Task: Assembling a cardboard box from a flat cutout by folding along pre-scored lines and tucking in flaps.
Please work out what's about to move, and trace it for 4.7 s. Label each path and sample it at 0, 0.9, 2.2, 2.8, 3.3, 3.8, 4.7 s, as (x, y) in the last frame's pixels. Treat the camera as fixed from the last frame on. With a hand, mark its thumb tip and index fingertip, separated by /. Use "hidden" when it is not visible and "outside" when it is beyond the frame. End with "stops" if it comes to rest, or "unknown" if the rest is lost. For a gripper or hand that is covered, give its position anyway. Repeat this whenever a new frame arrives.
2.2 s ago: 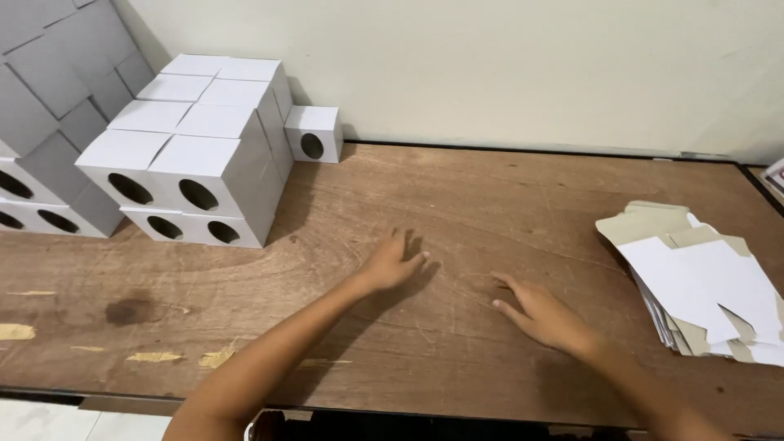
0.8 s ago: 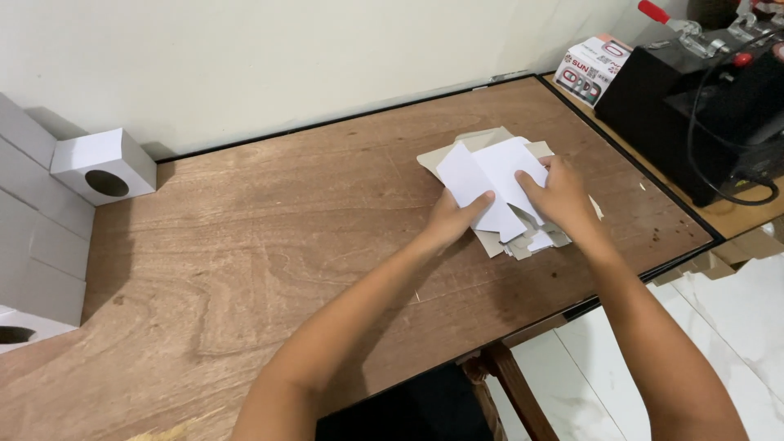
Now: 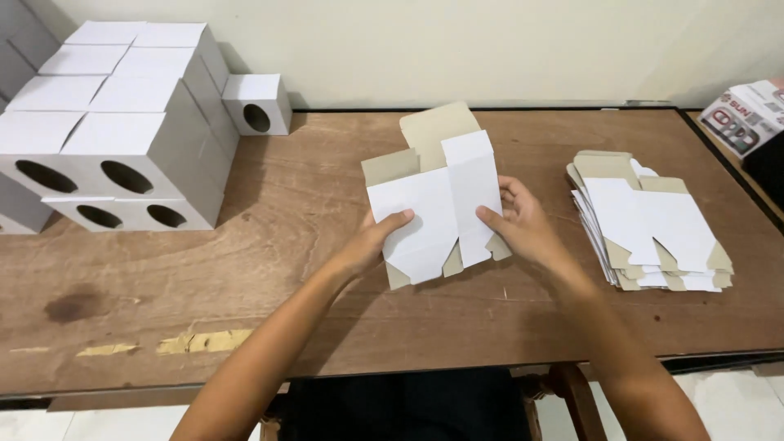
white cardboard box cutout: (436, 202) (432, 284) (442, 284) (427, 279) (406, 275) (389, 259) (430, 250)
left hand: (422, 210)/(413, 196) (419, 323)/(400, 267) (431, 311)/(393, 252) (382, 273)/(336, 244) (401, 270)/(349, 248) (338, 245)/(332, 237) (416, 300)/(410, 255)
right hand: (474, 211)/(485, 183) (451, 314)/(454, 261) (466, 304)/(466, 255) (458, 244)/(487, 199) (408, 316)/(444, 230) (461, 287)/(471, 232) (479, 265)/(469, 236)

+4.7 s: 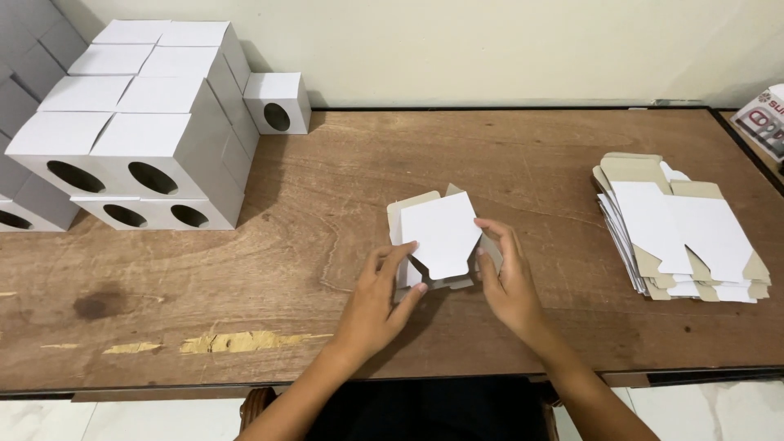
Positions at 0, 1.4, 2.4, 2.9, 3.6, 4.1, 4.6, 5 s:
white cardboard box cutout: (437, 238) (418, 245) (434, 245) stops
left hand: (421, 289)/(415, 242) (392, 276)/(382, 268) (399, 289)/(401, 275) (391, 287)/(396, 277) (400, 294)/(409, 277) (408, 296)/(408, 281) (409, 298)/(401, 296) (411, 297)/(401, 296)
right hand: (486, 253)/(476, 224) (454, 286)/(467, 259) (442, 288)/(450, 267) (452, 282)/(446, 283) (452, 288)/(455, 289) (457, 289)/(459, 293) stops

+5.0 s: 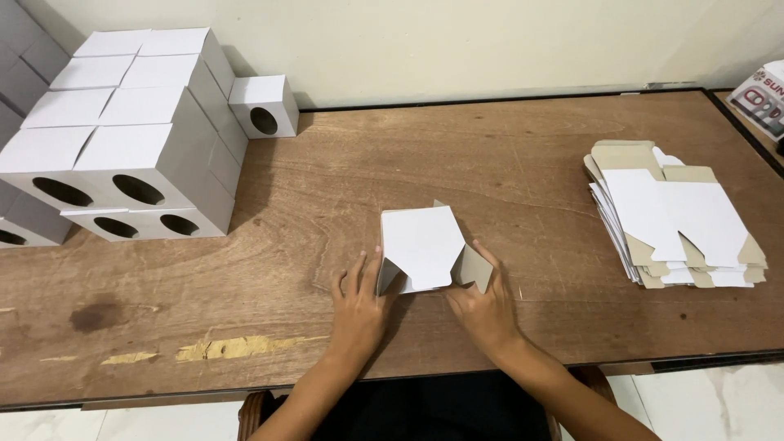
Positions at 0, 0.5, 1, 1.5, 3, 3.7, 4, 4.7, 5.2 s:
left hand: (399, 296)/(390, 295) (401, 298)/(397, 288) (401, 300)/(401, 284) (393, 294)/(392, 295) (383, 278)/(398, 274) (397, 286)/(408, 293) (400, 283)/(411, 284) (410, 288)/(415, 284) (429, 326)/(422, 352)
right hand: (441, 286)/(448, 291) (441, 289)/(445, 290) (441, 286)/(445, 290) (440, 288)/(441, 282) (434, 292)/(435, 274) (433, 297)/(430, 268) (432, 299)/(434, 268) (424, 305)/(432, 261) (434, 304)/(438, 285)

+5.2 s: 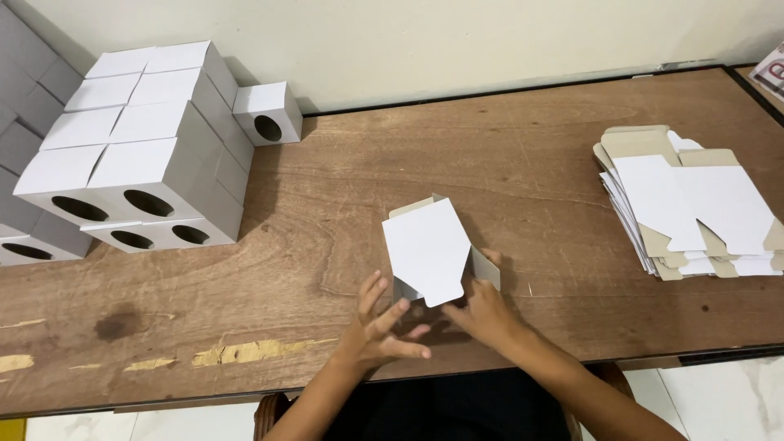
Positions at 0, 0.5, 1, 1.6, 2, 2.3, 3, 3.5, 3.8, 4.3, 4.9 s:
white cardboard box cutout: (430, 251) (427, 247) (419, 247) (418, 244) (415, 246) (415, 245) (405, 238) (393, 242) (391, 243) (395, 240) (412, 241)
left hand: (435, 325)/(425, 352) (391, 299)/(407, 294) (383, 303)/(393, 279) (391, 303)/(399, 273) (396, 287)/(390, 277) (395, 287)/(391, 284) (389, 283)/(386, 269) (406, 289)/(403, 270) (406, 289)/(405, 272) (407, 291)/(407, 274) (400, 289)/(407, 281)
right hand: (440, 302)/(445, 283) (450, 292)/(456, 265) (432, 299)/(452, 290) (447, 286)/(450, 289) (440, 298)/(451, 313) (446, 293)/(451, 310) (435, 333)/(433, 297) (451, 286)/(464, 299) (443, 284)/(426, 268) (442, 286)/(420, 273) (442, 277)/(419, 274)

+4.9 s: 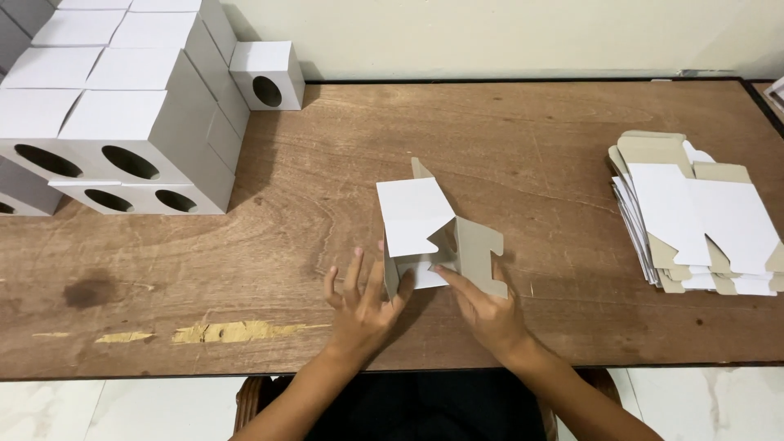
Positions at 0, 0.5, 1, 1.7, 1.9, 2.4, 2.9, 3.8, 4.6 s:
left hand: (404, 280)/(414, 273) (409, 277)/(414, 271) (397, 274)/(419, 273) (369, 278)/(426, 272) (411, 277)/(416, 273) (407, 282)/(406, 292) (406, 277)/(421, 276) (428, 288)/(424, 282) (426, 287)/(411, 297)
right hand: (453, 272)/(429, 268) (444, 286)/(441, 267) (447, 282)/(442, 266) (451, 281)/(444, 270) (450, 281)/(445, 267) (444, 286)/(444, 268) (440, 289)/(438, 274) (447, 281)/(437, 287) (445, 287)/(441, 283)

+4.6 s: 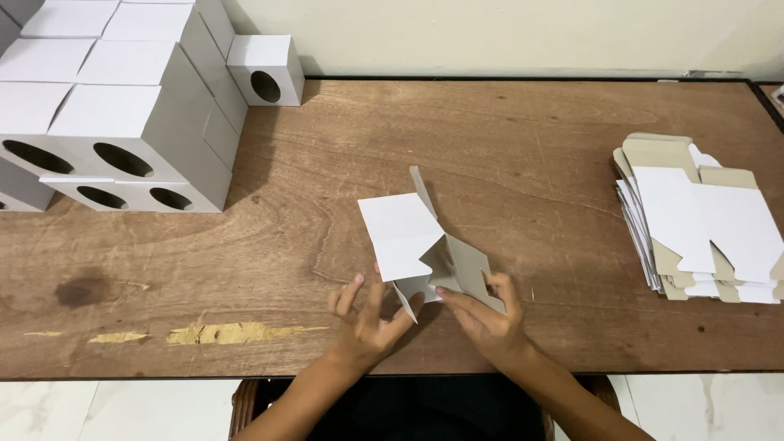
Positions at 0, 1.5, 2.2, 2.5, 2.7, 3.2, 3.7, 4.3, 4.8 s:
white cardboard box cutout: (412, 246) (414, 238) (425, 230) (434, 230) (436, 235) (431, 244) (433, 232) (445, 224) (438, 232)
left hand: (426, 294)/(410, 303) (417, 292)/(434, 312) (414, 292)/(430, 279) (409, 289)/(428, 278) (411, 292)/(429, 276) (397, 270)/(410, 264) (418, 274)/(428, 268) (389, 262)/(404, 255) (399, 276)/(410, 264)
right hand: (445, 293)/(442, 290) (455, 287)/(456, 282) (465, 270)/(471, 265) (463, 271)/(480, 248) (460, 278)/(474, 243) (473, 272)/(475, 237) (459, 273)/(454, 249) (461, 281)/(482, 250) (457, 279)/(451, 268)

